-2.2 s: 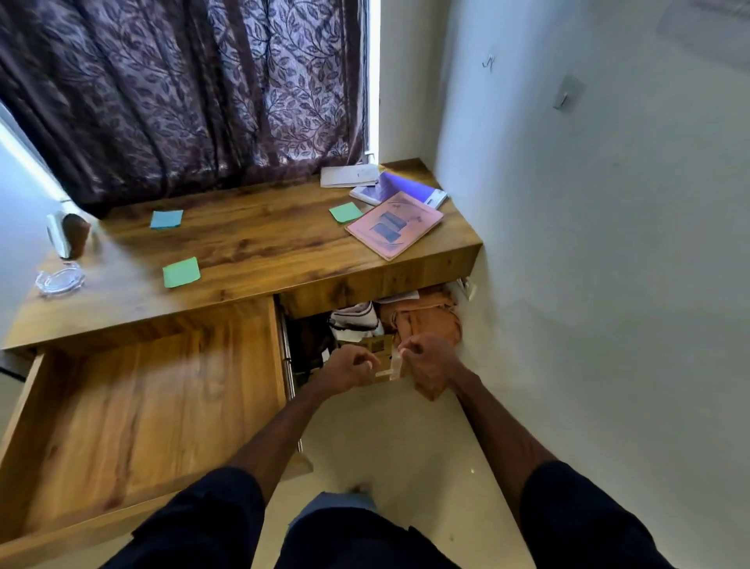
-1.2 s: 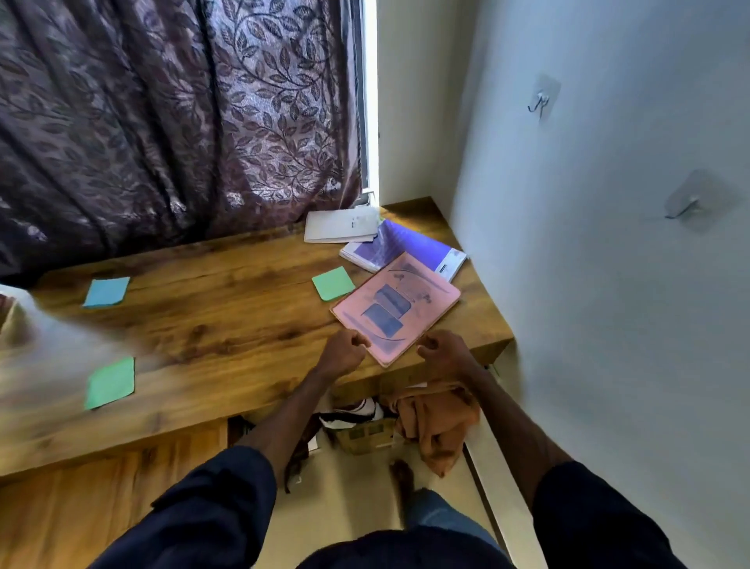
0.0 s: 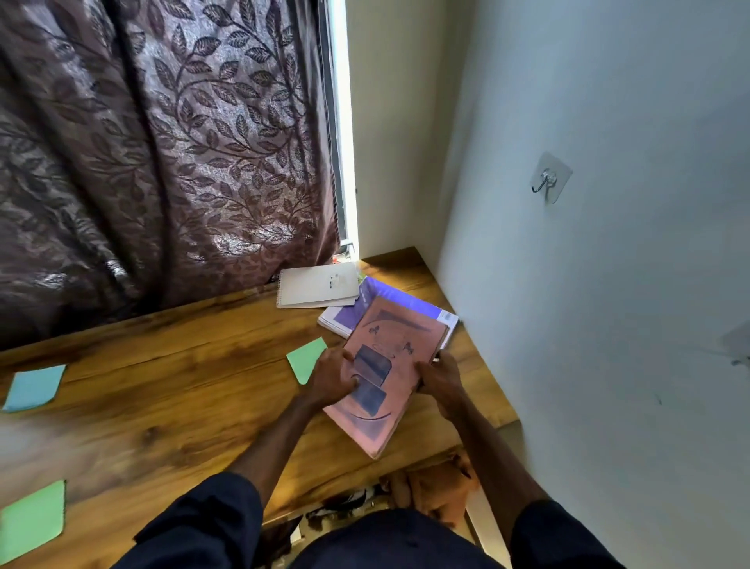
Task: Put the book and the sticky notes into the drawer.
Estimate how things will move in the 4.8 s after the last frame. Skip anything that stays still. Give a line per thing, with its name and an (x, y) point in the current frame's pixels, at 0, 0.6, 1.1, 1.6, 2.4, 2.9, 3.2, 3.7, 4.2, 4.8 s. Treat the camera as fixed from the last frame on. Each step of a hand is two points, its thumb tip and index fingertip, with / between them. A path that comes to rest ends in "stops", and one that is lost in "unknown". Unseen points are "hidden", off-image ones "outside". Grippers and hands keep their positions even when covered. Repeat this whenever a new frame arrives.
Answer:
pink record book: (382, 373) (340, 367) (333, 369) (341, 361) (392, 539) outside outside outside outside outside
right hand: (418, 368)/(417, 362) (388, 380)/(392, 373) (371, 402)/(380, 365) (381, 372)/(382, 389) outside outside outside outside outside outside

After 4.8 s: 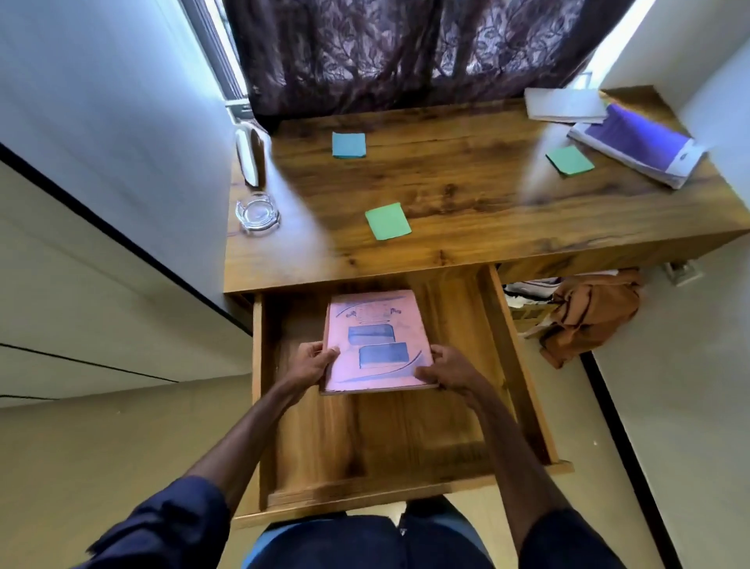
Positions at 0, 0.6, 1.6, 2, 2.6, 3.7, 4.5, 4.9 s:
pink record book: (376, 340) (331, 348) (325, 349) (309, 335) stops
left hand: (338, 352)/(339, 355) (292, 382)/(271, 361) (296, 408)/(298, 393) (355, 413)/(367, 406) (611, 479)/(619, 475) (712, 302)/(714, 300) (665, 167)/(662, 169) (645, 150)/(638, 138)
right hand: (406, 372)/(419, 355) (349, 384)/(363, 363) (349, 400)/(357, 382) (410, 418)/(408, 408) (667, 527)/(650, 513) outside/(740, 309) (694, 178)/(687, 177) (674, 148)/(666, 146)

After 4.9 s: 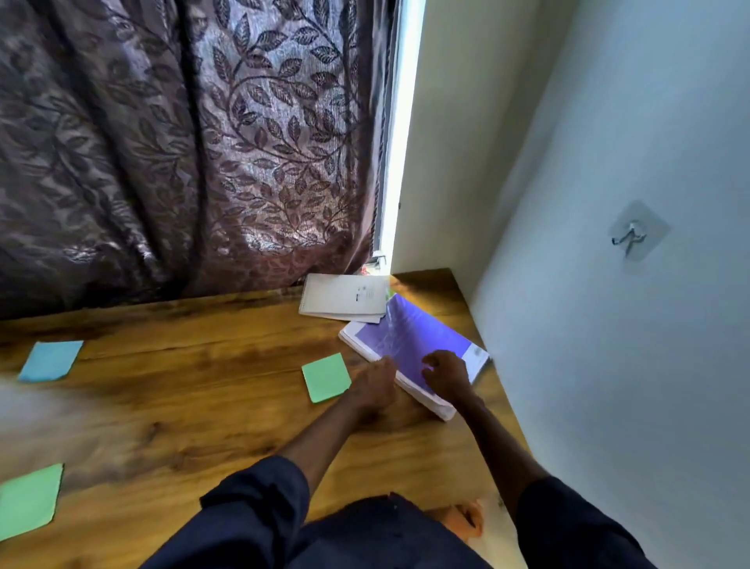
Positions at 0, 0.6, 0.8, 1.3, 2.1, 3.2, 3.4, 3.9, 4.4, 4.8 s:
purple 'undefeated' notebook: (412, 348) (413, 351) (415, 351) (401, 359) (397, 348) (407, 487) outside outside outside outside
left hand: (389, 383)/(392, 359) (388, 374)/(391, 364) (386, 381)/(390, 355) (412, 306)/(404, 330) (376, 345)/(376, 337) (378, 516)/(372, 476) outside outside outside outside
right hand: (427, 376)/(425, 368) (418, 346)/(444, 330) (432, 334)/(448, 335) (386, 339)/(399, 327) (416, 358)/(420, 344) (441, 562)/(446, 511) outside outside outside outside

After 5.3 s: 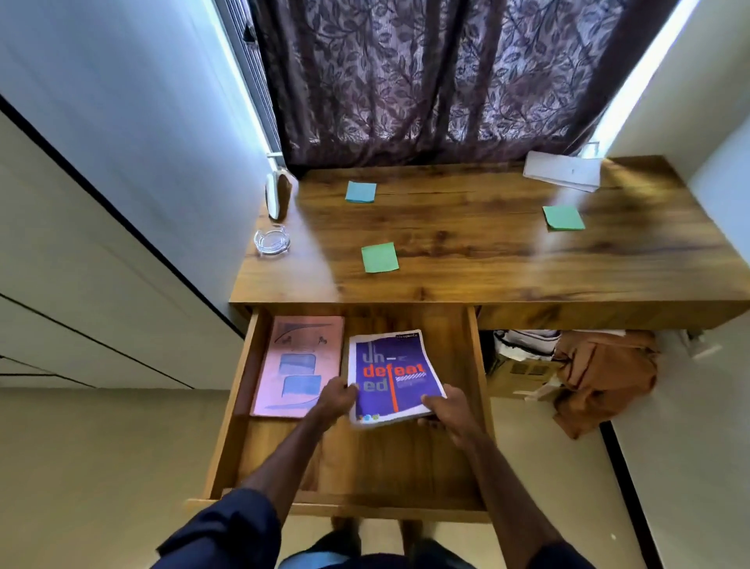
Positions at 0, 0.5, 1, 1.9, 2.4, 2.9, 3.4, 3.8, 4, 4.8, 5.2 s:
purple 'undefeated' notebook: (393, 375) (382, 377) (382, 377) (369, 363) stops
left hand: (354, 387)/(354, 399) (314, 411)/(321, 386) (311, 403)/(321, 389) (404, 412)/(417, 397) (578, 512)/(584, 503) (701, 439)/(697, 428) (714, 340)/(709, 321) (648, 275)/(637, 260) (622, 261)/(610, 251) (558, 207)/(553, 203) (538, 186)/(537, 185)
right hand: (421, 401)/(423, 394) (389, 414)/(398, 398) (385, 411)/(393, 400) (497, 448)/(499, 421) outside/(700, 559) outside outside (724, 284)/(712, 270) (690, 261)/(678, 250) (602, 219)/(603, 216) (603, 176)/(607, 172)

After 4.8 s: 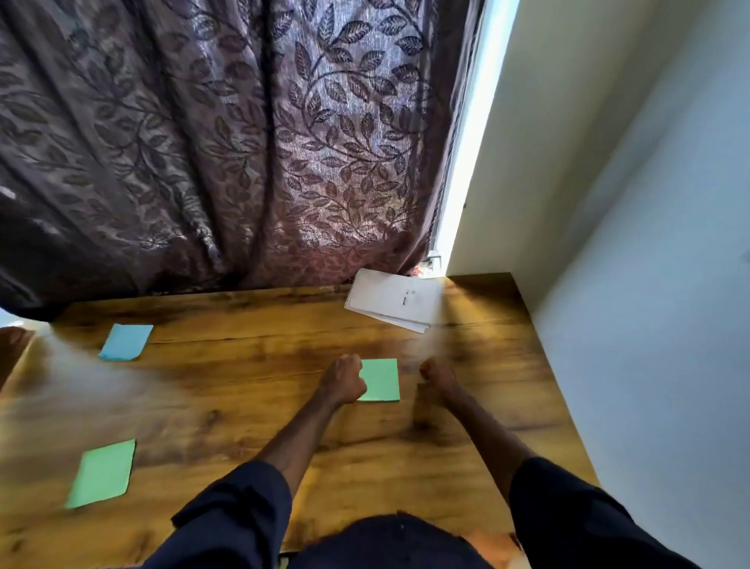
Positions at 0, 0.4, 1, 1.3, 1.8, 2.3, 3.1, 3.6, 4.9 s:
black and white spiral notepad: (394, 298) (394, 298) (389, 305) (398, 302) (406, 298) (409, 302) (400, 309) (351, 371) outside
left hand: (358, 378)/(359, 365) (349, 334)/(349, 332) (356, 299)/(345, 299) (365, 296)/(364, 291) (366, 294)/(370, 286) (369, 302)/(368, 292) (349, 306)/(341, 306) (322, 362)/(329, 361) outside
right hand: (421, 385)/(425, 378) (430, 316)/(439, 306) (414, 318)/(420, 320) (422, 309)/(431, 309) (440, 302)/(428, 299) (439, 298)/(440, 290) (423, 303)/(425, 294) (408, 438)/(395, 389) outside

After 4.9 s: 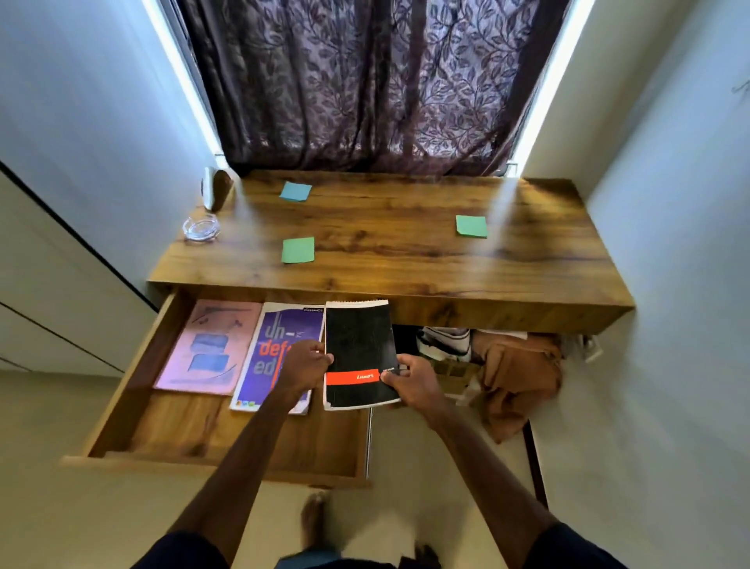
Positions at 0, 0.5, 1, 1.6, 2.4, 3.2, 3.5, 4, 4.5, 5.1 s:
black and white spiral notepad: (360, 354) (328, 316) (331, 305) (334, 358) (341, 367) (339, 341) stops
left hand: (329, 358)/(329, 363) (292, 313)/(295, 312) (299, 300)/(299, 304) (283, 356)/(291, 350) (272, 372)/(287, 362) (269, 376)/(280, 367) (274, 370)/(283, 368) (304, 363)/(309, 367) (396, 368)/(403, 369) (456, 301)/(458, 301)
right hand: (384, 375)/(384, 364) (329, 335)/(339, 325) (331, 329)/(338, 325) (332, 375)/(343, 373) (327, 392)/(330, 404) (329, 361)/(336, 366) (330, 350)/(328, 352) (337, 348)/(334, 348) (444, 363)/(437, 360) (490, 299)/(486, 299)

